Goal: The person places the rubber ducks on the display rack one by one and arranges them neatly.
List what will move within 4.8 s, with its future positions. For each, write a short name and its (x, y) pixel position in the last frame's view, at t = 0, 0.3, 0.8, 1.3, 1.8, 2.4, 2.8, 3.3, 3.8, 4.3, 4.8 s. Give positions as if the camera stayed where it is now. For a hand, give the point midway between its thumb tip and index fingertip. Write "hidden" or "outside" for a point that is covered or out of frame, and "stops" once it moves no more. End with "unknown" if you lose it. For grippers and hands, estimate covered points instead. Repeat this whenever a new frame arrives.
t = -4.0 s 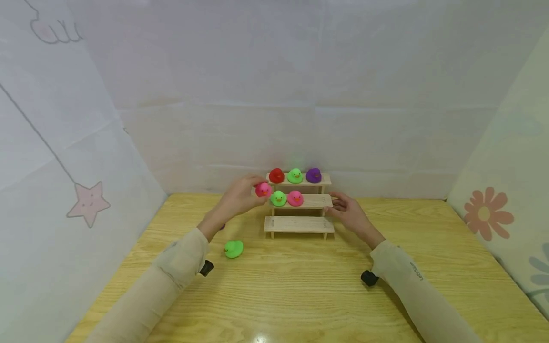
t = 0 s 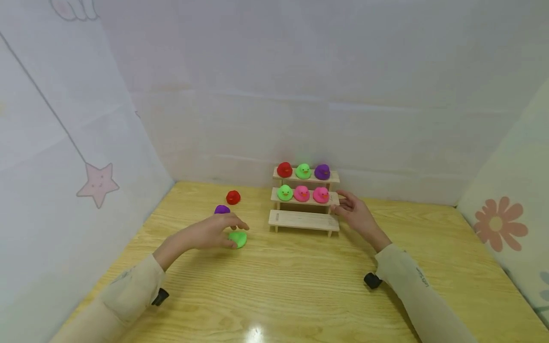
green rubber duck: (238, 239) (238, 239) (238, 239) (245, 237) (268, 223) (283, 217) stops
left hand: (234, 239) (228, 241) (227, 238) (238, 237) (261, 225) (277, 219) (280, 217) (275, 215) (255, 210) (223, 203) (217, 210)

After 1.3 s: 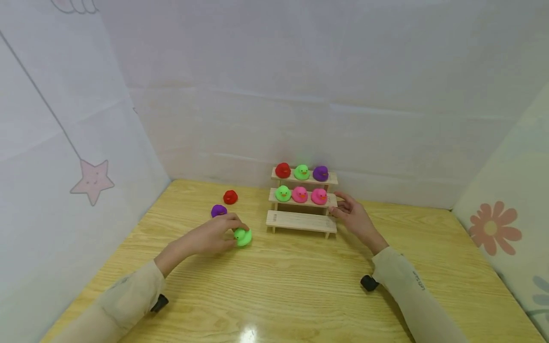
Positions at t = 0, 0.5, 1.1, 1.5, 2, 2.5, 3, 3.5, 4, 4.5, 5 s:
green rubber duck: (243, 237) (266, 224) (281, 217) stops
purple rubber duck: (219, 212) (219, 212) (219, 212) (219, 212) (219, 212) (219, 212) (219, 212) (220, 212) (221, 211) (231, 208) (251, 206)
left hand: (235, 237) (259, 226) (275, 220) (277, 218) (273, 216) (253, 210) (220, 203) (214, 210) (215, 210) (226, 209) (245, 208)

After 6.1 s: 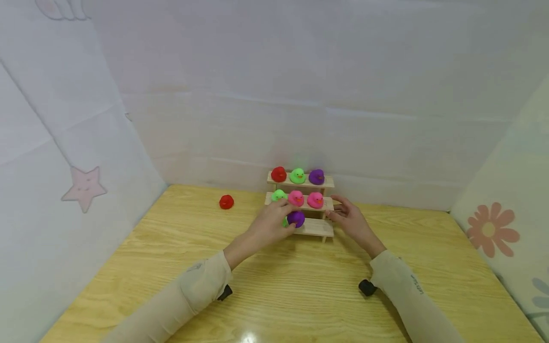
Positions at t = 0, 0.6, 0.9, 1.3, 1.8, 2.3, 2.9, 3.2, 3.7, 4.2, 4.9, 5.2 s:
red rubber duck: (226, 202) (226, 202) (226, 202) (226, 202) (226, 202) (226, 202) (225, 200) (226, 201) (227, 203) (229, 199) (249, 195) (266, 201)
left hand: (291, 219) (291, 222) (287, 219) (267, 208) (236, 192) (221, 196) (217, 200) (219, 200) (220, 201) (222, 199) (244, 196) (261, 202)

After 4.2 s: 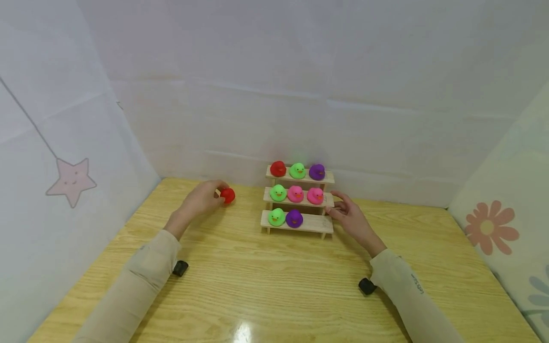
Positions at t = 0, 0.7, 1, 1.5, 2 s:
red rubber duck: (227, 195) (249, 191) (268, 199) (302, 215) (315, 218)
left hand: (219, 194) (242, 192) (261, 199) (294, 213) (308, 216)

